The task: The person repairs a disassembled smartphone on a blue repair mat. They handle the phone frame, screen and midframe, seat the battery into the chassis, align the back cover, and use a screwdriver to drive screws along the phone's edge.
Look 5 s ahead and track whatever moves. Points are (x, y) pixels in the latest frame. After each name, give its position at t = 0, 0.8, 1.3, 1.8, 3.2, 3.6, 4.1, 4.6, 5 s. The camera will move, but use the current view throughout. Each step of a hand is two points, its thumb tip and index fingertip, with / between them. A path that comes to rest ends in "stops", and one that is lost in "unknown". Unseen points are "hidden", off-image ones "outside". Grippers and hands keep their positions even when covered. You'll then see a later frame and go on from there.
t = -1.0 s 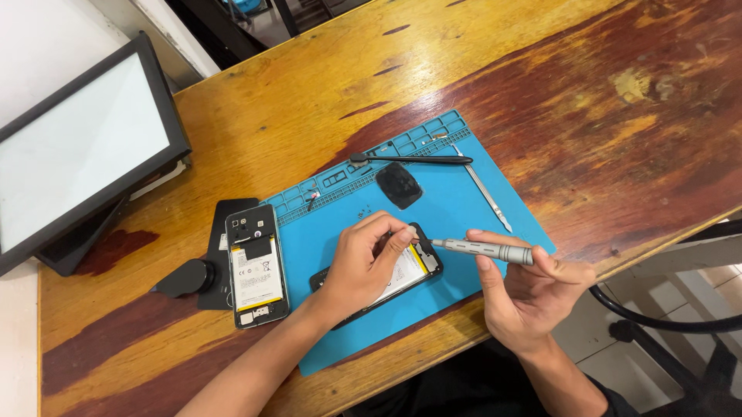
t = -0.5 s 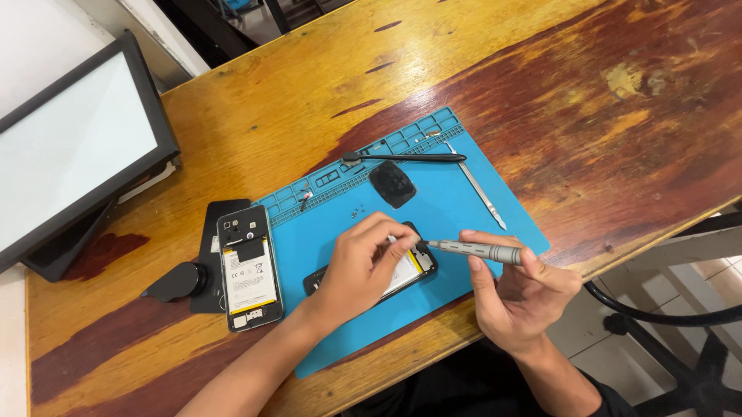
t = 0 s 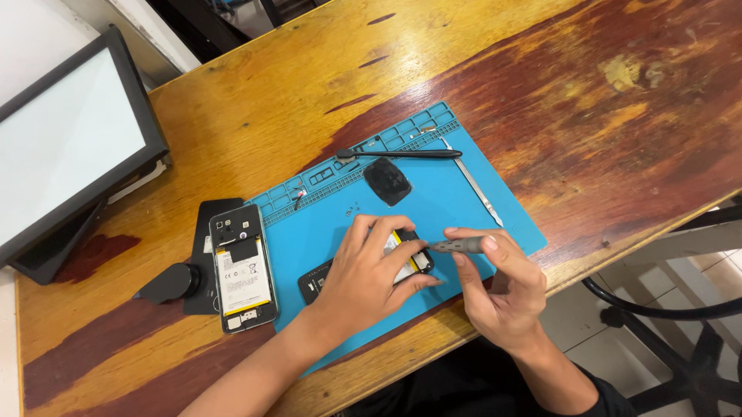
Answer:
grey precision screwdriver: (461, 246) (439, 253) (418, 264) (417, 241) (421, 243) (428, 242) (439, 237) (444, 272) (445, 272)
left hand: (435, 285)/(419, 248) (428, 279)/(419, 247) (417, 278)/(411, 250) (358, 225)/(356, 209) (335, 207)/(334, 198) (329, 210)/(327, 203) (340, 213)/(334, 212) (375, 232)/(384, 241) (381, 235)/(390, 246)
right hand: (453, 257)/(487, 238) (439, 257)/(451, 245) (426, 263)/(416, 258) (428, 247)/(425, 229) (431, 255)/(432, 232) (428, 252)/(443, 228) (436, 249)/(458, 219) (442, 268)/(493, 283) (439, 267)/(491, 284)

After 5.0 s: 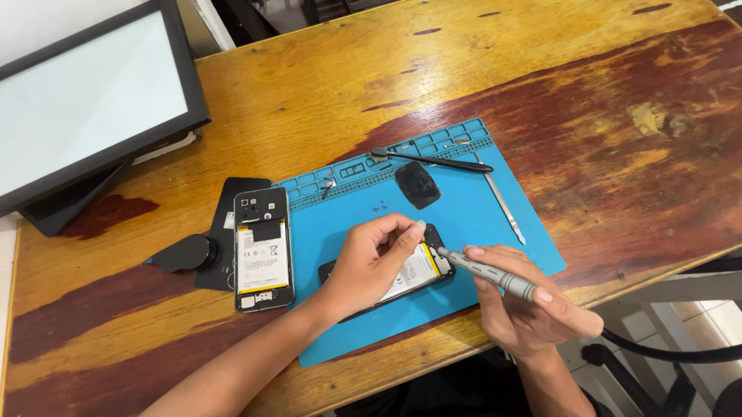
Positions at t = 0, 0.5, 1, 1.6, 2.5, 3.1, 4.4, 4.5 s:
grey precision screwdriver: (489, 273) (489, 264) (475, 249) (470, 248) (456, 237) (443, 231) (458, 234) (458, 236)
left hand: (420, 232)/(424, 245) (430, 244)/(426, 242) (455, 312)/(434, 241) (455, 313)/(429, 240) (378, 200)/(388, 208) (369, 199)/(377, 201) (380, 212)/(376, 210) (377, 210)/(375, 207)
right hand: (480, 270)/(541, 289) (480, 266)/(536, 264) (467, 262)/(500, 237) (464, 259)/(493, 239) (443, 244)/(464, 223) (435, 244)/(453, 216) (451, 246)/(479, 221) (450, 247)/(478, 223)

